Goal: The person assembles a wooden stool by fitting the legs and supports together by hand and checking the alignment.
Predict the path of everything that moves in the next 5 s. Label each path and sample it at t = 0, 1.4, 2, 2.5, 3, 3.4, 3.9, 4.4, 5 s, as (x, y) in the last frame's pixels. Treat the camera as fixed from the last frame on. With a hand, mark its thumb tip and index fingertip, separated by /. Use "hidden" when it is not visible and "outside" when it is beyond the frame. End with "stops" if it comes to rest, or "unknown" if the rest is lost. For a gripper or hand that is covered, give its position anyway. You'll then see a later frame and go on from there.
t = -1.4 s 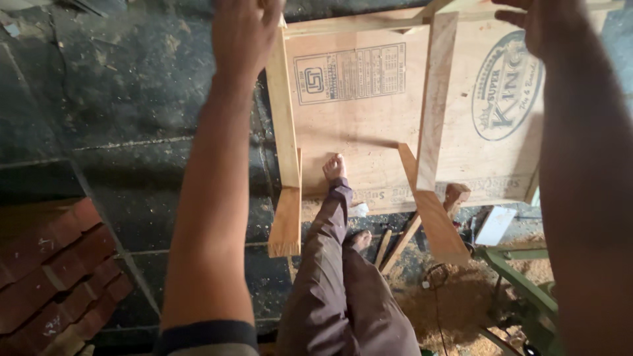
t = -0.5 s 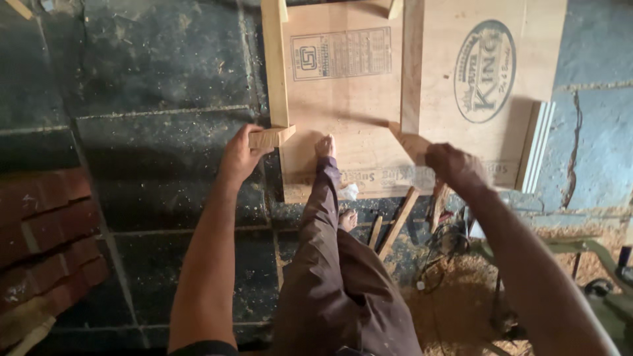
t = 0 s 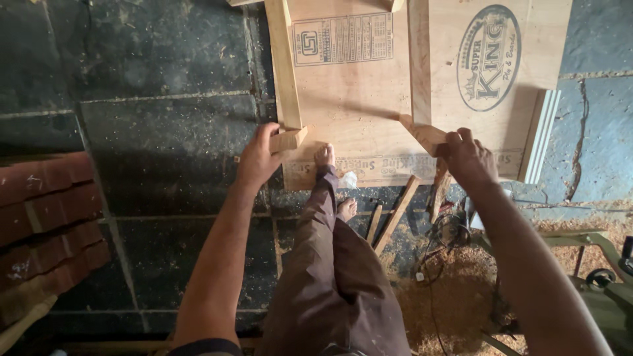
left hand: (290, 150)/(278, 129) (233, 257)/(226, 246) (175, 338)/(180, 327) (155, 328)/(159, 327) (115, 270)/(125, 262) (65, 208)/(75, 212) outside outside outside
right hand: (444, 154)/(449, 140) outside/(400, 350) (357, 337)/(365, 321) (353, 346)/(349, 331) (302, 239)/(308, 226) (268, 213)/(284, 220) (178, 161)/(182, 160) (191, 4)/(202, 20) outside

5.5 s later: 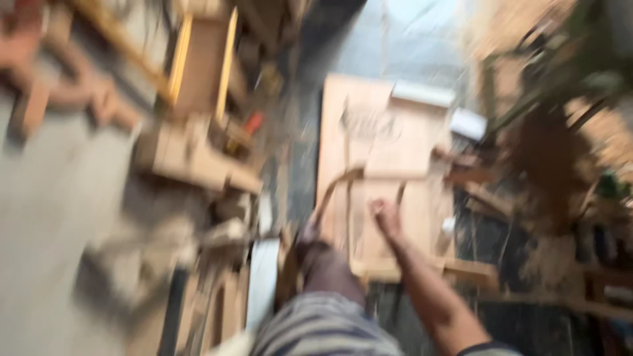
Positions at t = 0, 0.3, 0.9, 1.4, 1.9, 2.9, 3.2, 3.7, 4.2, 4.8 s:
left hand: (249, 294)/(246, 295) (251, 240)/(248, 243) (233, 243)/(229, 247) (259, 123)/(253, 126) (315, 78)/(313, 75) (346, 145)/(359, 161) (347, 144)/(360, 161) (347, 144)/(360, 161) (345, 146)/(360, 161) (344, 148)/(360, 161)
right hand: (374, 192)/(389, 188) (362, 164)/(380, 151) (359, 181)/(362, 184) (360, 178)/(365, 184) (291, 236)/(288, 246) (271, 249)/(266, 252) (253, 218)/(247, 221) (244, 197)/(242, 197) (236, 194)/(231, 196) (283, 227)/(280, 231)

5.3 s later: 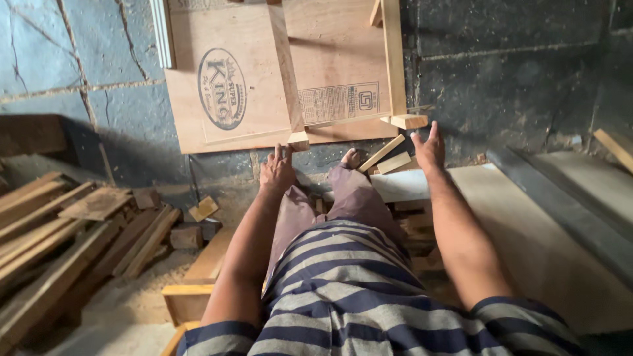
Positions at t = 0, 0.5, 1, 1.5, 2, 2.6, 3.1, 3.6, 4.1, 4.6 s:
wooden stool frame with legs and rails: (286, 67) (286, 67) (289, 80) (290, 81) (290, 81) (286, 72) stops
left hand: (289, 169)/(287, 146) (294, 173)/(292, 146) (298, 173)/(292, 145) (298, 173)/(292, 144) (298, 173)/(292, 145) (300, 166)/(292, 143) (293, 169)/(294, 143) (230, 198)/(227, 193) (206, 197)/(203, 191) (215, 198)/(212, 191)
right hand: (411, 133)/(434, 119) (414, 130)/(434, 115) (418, 129)/(425, 128) (417, 128)/(424, 127) (417, 128)/(424, 127) (411, 135)/(434, 122) (351, 204)/(361, 195) (347, 255)/(339, 254) (308, 207)/(303, 203) (309, 217)/(305, 212)

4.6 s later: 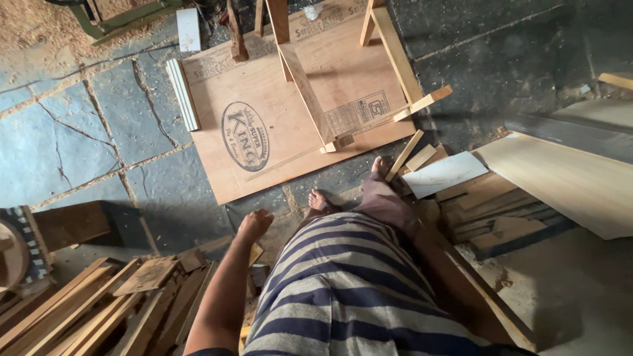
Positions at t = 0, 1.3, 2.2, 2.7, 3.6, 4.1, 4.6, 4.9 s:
blue and white pen: hidden hidden (311, 152) (332, 149) (336, 147) (336, 147) (344, 145) (344, 145)
left hand: (274, 215)/(269, 211) (287, 209)/(284, 206) (323, 155)/(328, 153) (342, 143)/(334, 151) (345, 144)/(334, 146) (345, 145)/(329, 146) (359, 140)/(335, 150) (360, 141)/(337, 152)
right hand: (369, 206)/(362, 204) (454, 271)/(442, 261) (415, 166)/(416, 165) (438, 101)/(449, 90) (441, 102)/(447, 97) (440, 101)/(445, 89) (445, 109)/(440, 91) (445, 107)/(441, 91)

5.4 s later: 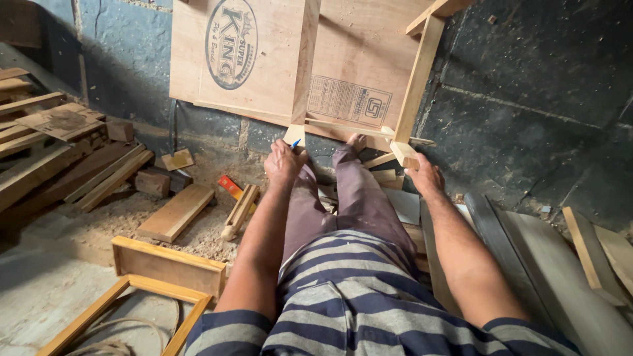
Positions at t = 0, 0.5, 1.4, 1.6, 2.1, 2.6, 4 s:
wooden stool frame with legs and rails: (306, 59) (303, 61) (280, 58) (283, 60) (293, 60) (289, 63) (274, 67)
blue and white pen: (294, 145) (295, 144) (271, 138) (272, 140) (270, 140) (268, 135) (306, 154)
left hand: (308, 152)/(283, 146) (309, 152)/(282, 142) (283, 147)/(260, 137) (286, 147)/(260, 138) (284, 148)/(260, 139) (277, 142)/(259, 136) (307, 164)/(317, 163)
right hand: (405, 172)/(415, 154) (405, 172)/(416, 153) (379, 168)/(393, 154) (380, 170)/(396, 155) (386, 176)/(404, 155) (390, 193)/(400, 186) (308, 178)/(309, 172)

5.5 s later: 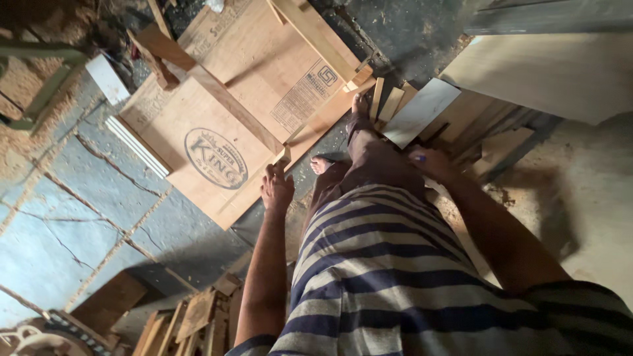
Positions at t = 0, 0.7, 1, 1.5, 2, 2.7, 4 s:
wooden stool frame with legs and rails: (235, 109) (241, 105) (244, 105) (237, 107) (239, 112) (238, 107) (235, 127)
blue and white pen: (419, 158) (426, 137) (434, 115) (437, 92) (435, 92) (425, 116) (402, 189)
left hand: (291, 179)/(280, 162) (291, 178)/(278, 162) (296, 176)/(284, 160) (302, 175)/(276, 163) (302, 172)/(279, 163) (299, 173)/(278, 159) (293, 241)/(288, 237)
right hand: (408, 161)/(410, 160) (414, 135)/(417, 130) (418, 116)/(416, 116) (422, 97)/(419, 97) (421, 98)/(418, 97) (411, 119)/(409, 118) (394, 200)/(402, 198)

